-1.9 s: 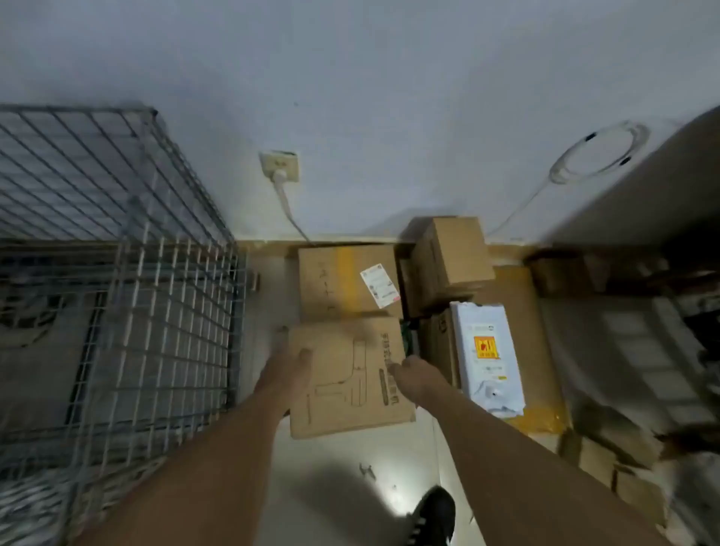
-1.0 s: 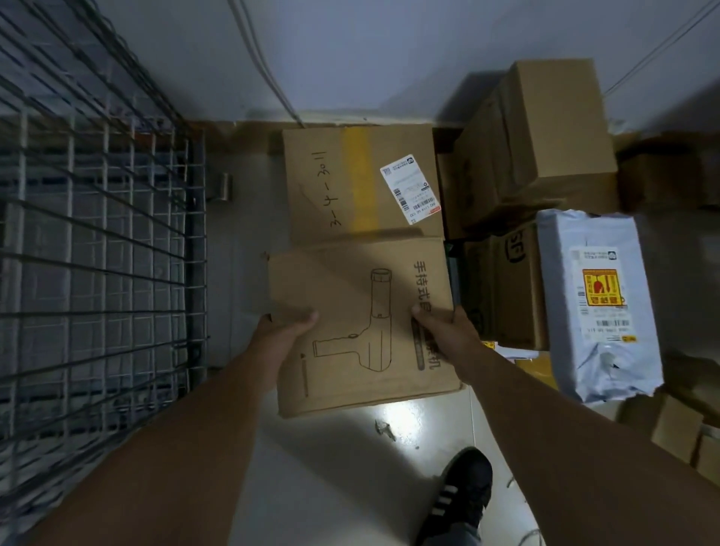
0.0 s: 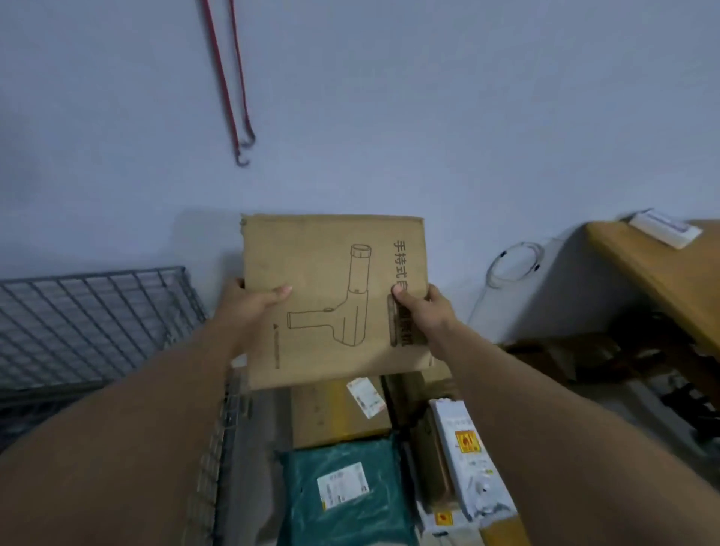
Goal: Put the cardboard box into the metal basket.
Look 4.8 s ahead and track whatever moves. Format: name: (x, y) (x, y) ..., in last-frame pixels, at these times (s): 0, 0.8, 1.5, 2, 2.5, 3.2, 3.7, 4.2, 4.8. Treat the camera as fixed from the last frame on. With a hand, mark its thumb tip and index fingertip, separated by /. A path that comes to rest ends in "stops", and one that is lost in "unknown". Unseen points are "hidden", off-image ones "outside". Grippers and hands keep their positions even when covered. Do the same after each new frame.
cardboard box with appliance drawing: (338, 298) hidden hidden outside outside (1, 468) (16, 462) (10, 451) (15, 448)

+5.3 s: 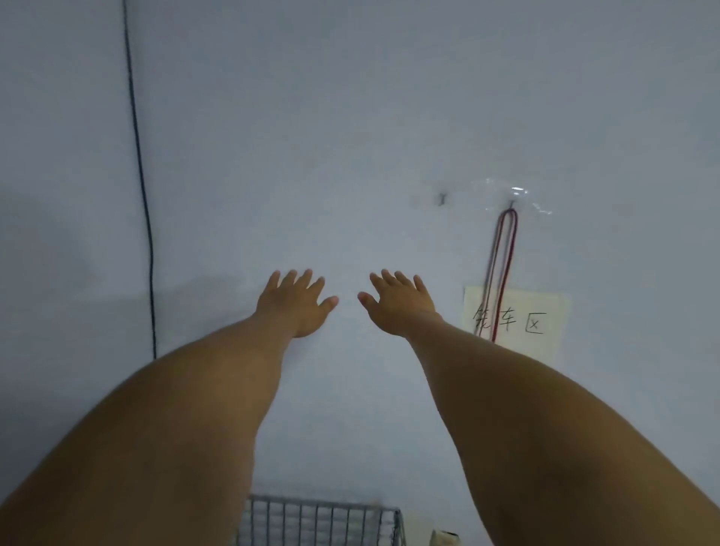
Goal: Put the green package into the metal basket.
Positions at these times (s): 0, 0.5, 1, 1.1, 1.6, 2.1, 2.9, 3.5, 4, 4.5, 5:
green plastic package: hidden hidden hidden hidden outside outside outside outside outside (679, 391) (667, 264)
left hand: (334, 294)/(321, 273) (537, 275)/(504, 247) (693, 332)/(633, 303) (672, 353)/(616, 328) (600, 534)/(571, 524) outside outside outside outside (672, 390)/(594, 367) (656, 257)/(572, 242)
right hand: (363, 289)/(374, 269) (591, 277)/(594, 252) outside outside outside outside outside outside outside outside outside

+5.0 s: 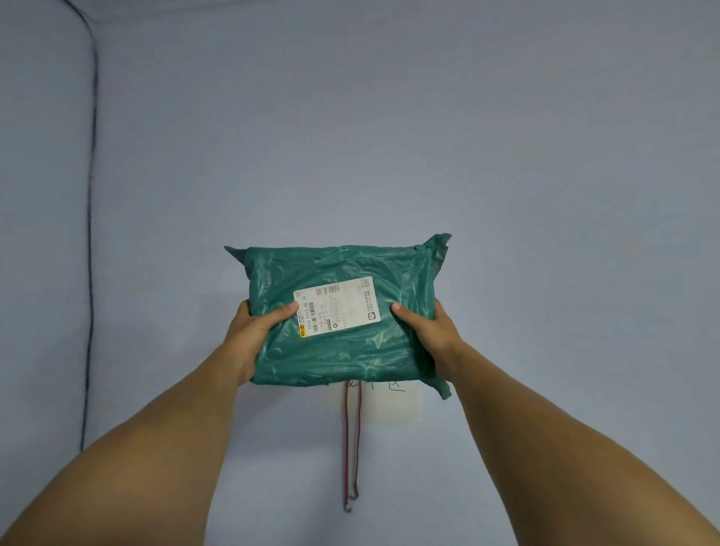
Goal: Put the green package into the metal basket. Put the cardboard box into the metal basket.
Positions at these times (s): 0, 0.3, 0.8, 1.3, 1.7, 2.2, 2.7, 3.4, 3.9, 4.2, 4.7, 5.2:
green plastic package: (342, 315) (229, 335) (139, 443) outside outside outside outside outside stops
left hand: (302, 310)/(279, 302) (180, 327)/(166, 317) (89, 439)/(79, 437) outside outside outside outside outside (179, 473)/(179, 459) (195, 372)/(195, 359) (248, 330)/(249, 315) (392, 339)/(381, 322)
right hand: (391, 306)/(409, 299) (275, 331)/(298, 324) (175, 427)/(200, 422) outside outside outside outside outside (198, 469)/(215, 463) (212, 376)/(233, 367) (270, 330)/(292, 318) (420, 340)/(436, 324)

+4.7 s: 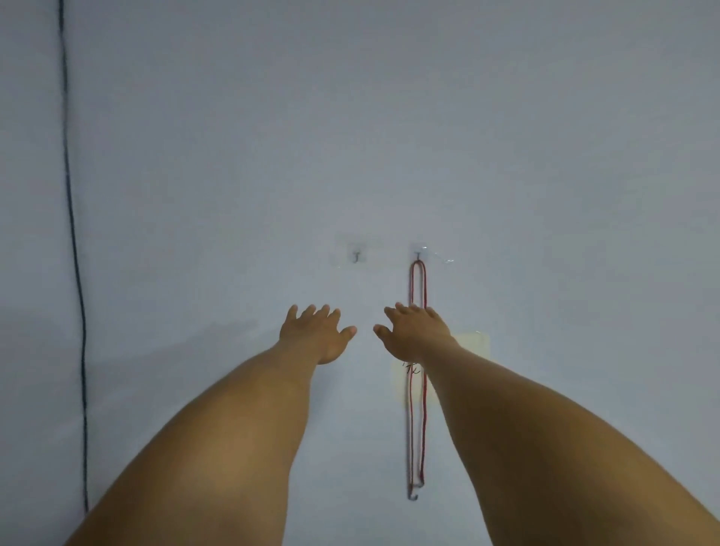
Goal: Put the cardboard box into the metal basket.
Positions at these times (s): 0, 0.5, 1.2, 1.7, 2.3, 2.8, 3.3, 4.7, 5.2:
cardboard box with yellow tape: outside outside outside outside outside outside outside (429, 301) (116, 394)
left hand: (351, 325)/(335, 306) (526, 324)/(493, 306) (547, 437)/(518, 420) outside outside outside outside (420, 298)/(376, 289) (26, 409)/outside
right hand: (378, 323)/(388, 307) (556, 323)/(554, 305) (593, 448)/(593, 440) outside outside outside outside (501, 299)/(504, 289) (200, 395)/(224, 376)

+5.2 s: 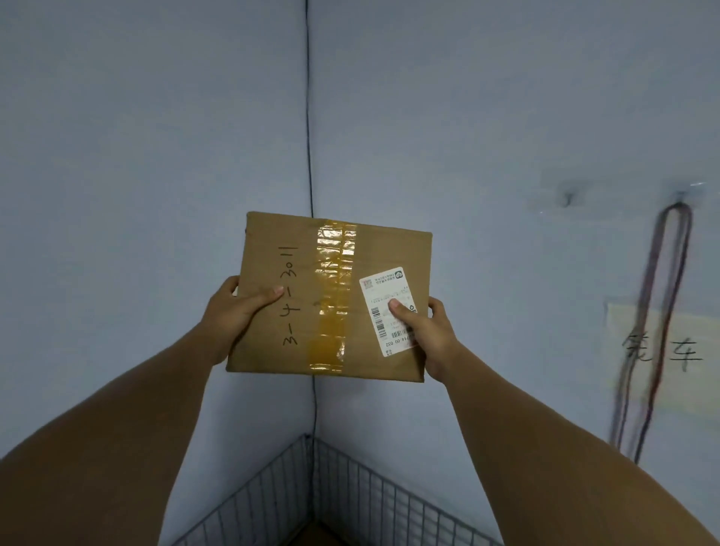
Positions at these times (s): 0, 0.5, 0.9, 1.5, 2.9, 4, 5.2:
cardboard box with yellow tape: (332, 297) (290, 457) outside outside hidden hidden outside
left hand: (283, 289)/(259, 279) (270, 433)/(253, 433) outside outside (373, 342)/(372, 328) (687, 334)/(646, 295) outside
right hand: (388, 311)/(409, 302) (326, 470)/(331, 475) outside outside (410, 345)/(424, 334) outside outside

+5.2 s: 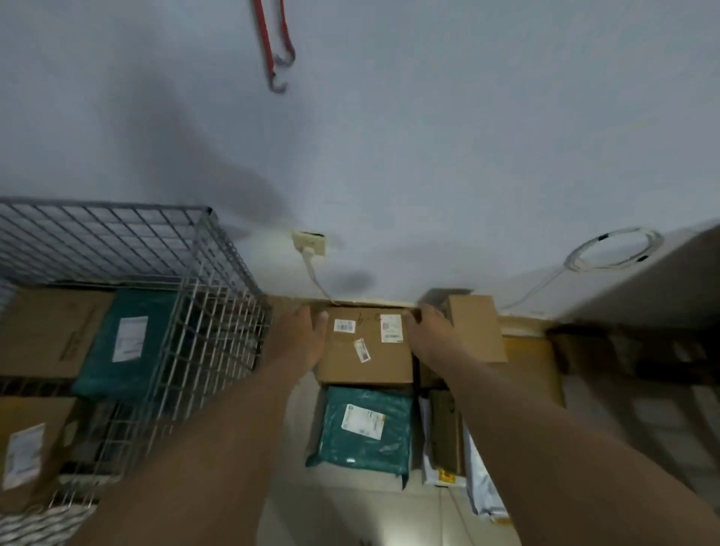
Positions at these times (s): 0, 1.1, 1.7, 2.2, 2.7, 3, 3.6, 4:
cardboard box with T6-538 label: (364, 346) (361, 349) (358, 341) (371, 297) outside hidden hidden hidden
left hand: (322, 310)/(310, 320) (343, 339)/(333, 345) (341, 337)/(324, 334) (335, 306)/(308, 295) unknown
right hand: (403, 311)/(418, 309) (393, 338)/(404, 348) (394, 339)/(409, 337) (417, 321)/(431, 318) unknown

